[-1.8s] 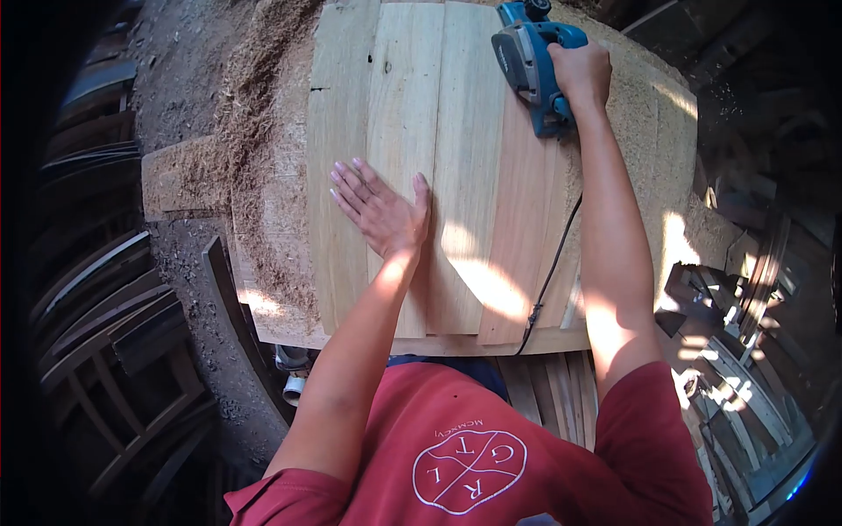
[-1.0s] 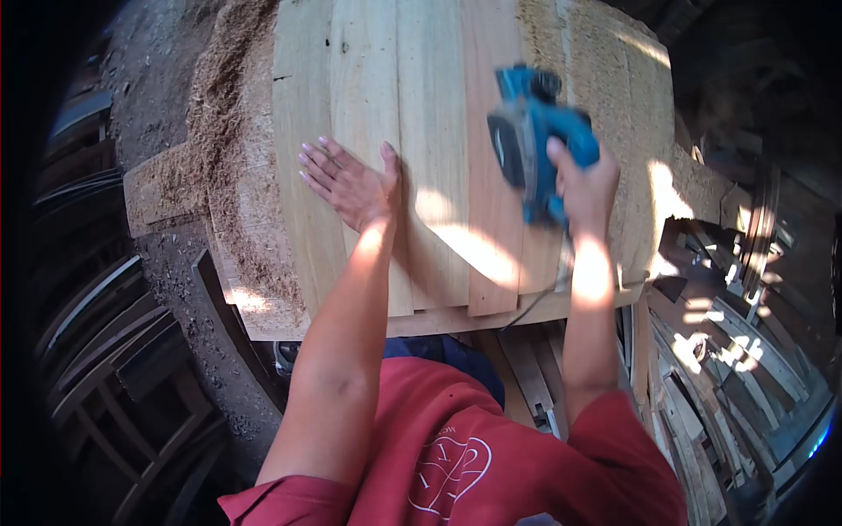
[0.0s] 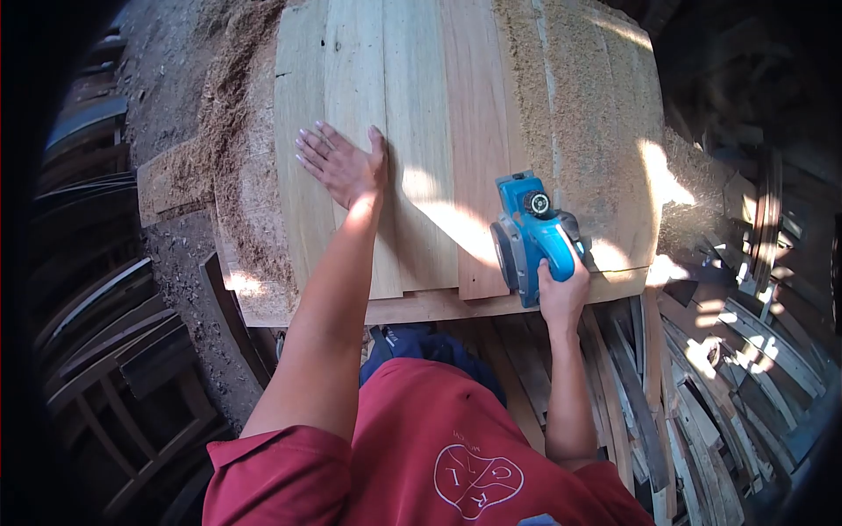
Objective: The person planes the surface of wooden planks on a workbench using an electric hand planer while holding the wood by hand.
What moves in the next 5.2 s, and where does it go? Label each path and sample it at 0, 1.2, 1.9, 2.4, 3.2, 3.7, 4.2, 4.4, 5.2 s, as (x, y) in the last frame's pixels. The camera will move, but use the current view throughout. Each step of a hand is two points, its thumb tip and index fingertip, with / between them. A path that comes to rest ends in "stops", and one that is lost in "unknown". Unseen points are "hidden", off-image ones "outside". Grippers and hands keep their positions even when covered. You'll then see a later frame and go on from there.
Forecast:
blue electric hand planer: (537, 239) (511, 94) outside (523, 68) (560, 268) (560, 200) (551, 133) (548, 103) outside
right hand: (546, 262)/(559, 232) (530, 87)/(537, 66) outside (530, 60)/(542, 55) (563, 293)/(581, 262) (568, 218)/(581, 187) (567, 136)/(578, 110) (564, 102)/(573, 83) outside

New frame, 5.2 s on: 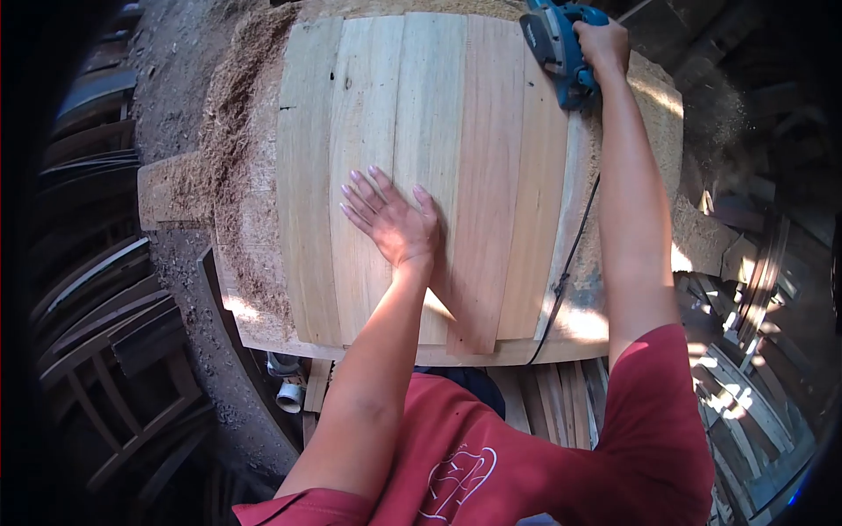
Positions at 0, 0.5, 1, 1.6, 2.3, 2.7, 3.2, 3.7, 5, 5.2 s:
blue electric hand planer: (560, 47) (584, 190) (551, 369) (579, 289) (595, 180) (586, 84) (605, 108) (575, 366) (610, 115) (605, 75)
left hand: (416, 187)/(369, 166) (415, 186)/(369, 165) (412, 181)/(368, 163) (413, 183)/(369, 165) (414, 185)/(370, 166) (415, 186)/(370, 166) (417, 185)/(370, 167) (436, 176)/(393, 158) (470, 182)/(424, 165) (471, 182)/(422, 166)
right hand: (573, 20)/(581, 23) (597, 188)/(604, 182) (553, 391)/(570, 372) (591, 302)/(607, 278) (615, 177)/(620, 161) (603, 70)/(614, 72) (616, 86)/(625, 99) (574, 388)/(591, 371) (628, 103)/(634, 96) (621, 54)/(637, 56)

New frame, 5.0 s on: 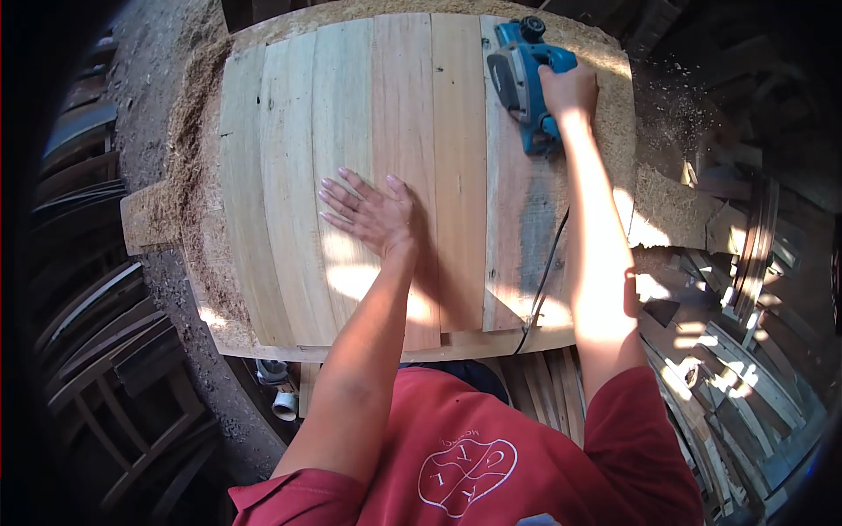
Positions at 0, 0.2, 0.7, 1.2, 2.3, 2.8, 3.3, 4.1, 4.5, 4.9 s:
blue electric hand planer: (528, 83) (526, 45) (556, 130) (548, 356) (563, 136) (541, 30) (587, 234) (584, 306) (594, 230) (590, 134)
left hand: (387, 177)/(339, 168) (389, 177)/(338, 169) (392, 172)/(340, 167) (391, 170)/(337, 166) (390, 173)/(337, 168) (391, 174)/(339, 168) (392, 172)/(339, 167) (458, 165)/(408, 149) (459, 168)/(411, 152) (463, 170)/(412, 153)
right hand: (544, 66)/(554, 58) (538, 19)/(559, 18) (568, 116)/(578, 106) (551, 381)/(566, 361) (580, 127)/(581, 107) outside (599, 237)/(613, 219) (588, 324)/(605, 303) (604, 242)/(618, 219) (606, 125)/(606, 108)

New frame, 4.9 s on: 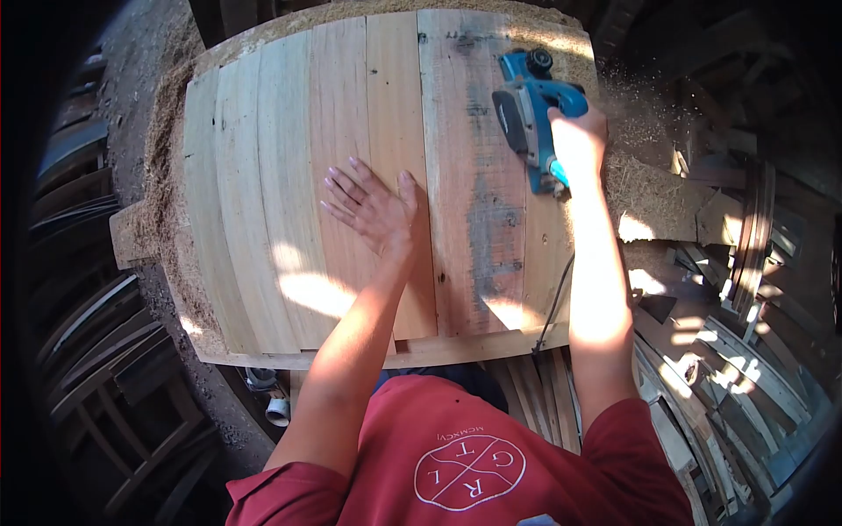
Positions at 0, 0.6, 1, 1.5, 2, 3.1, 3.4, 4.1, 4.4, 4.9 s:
blue electric hand planer: (535, 118) (521, 25) (561, 131) (555, 358) (567, 305) (558, 80) (551, 33) (594, 296) (578, 344) (594, 284)
left hand: (403, 172)/(348, 159) (410, 173)/(349, 157) (409, 171)/(350, 156) (408, 158)/(344, 156) (426, 158)/(364, 159) (430, 166)/(368, 160) (439, 162)/(369, 158) (434, 158)/(366, 157) unknown
right hand: (551, 107)/(553, 88) outside (571, 118)/(581, 111) (555, 381)/(573, 361) (572, 327)/(589, 300) (573, 64)/(580, 56) outside (600, 310)/(616, 290) (580, 370)/(595, 348) (603, 301)/(616, 278)

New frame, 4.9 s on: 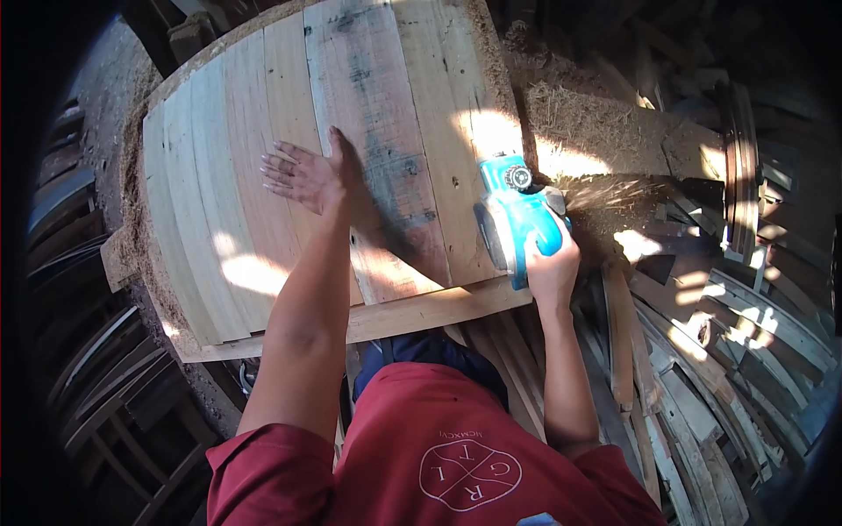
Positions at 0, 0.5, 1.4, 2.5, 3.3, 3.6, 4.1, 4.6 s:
blue electric hand planer: (517, 218) (483, 87) outside (530, 236) (482, 25) outside (489, 34) (620, 309)
right hand: (533, 236)/(544, 207) (496, 77)/(499, 63) outside (546, 253)/(558, 230) (495, 6)/(505, 2) outside (496, 22)/(506, 24) (632, 309)/(635, 307)

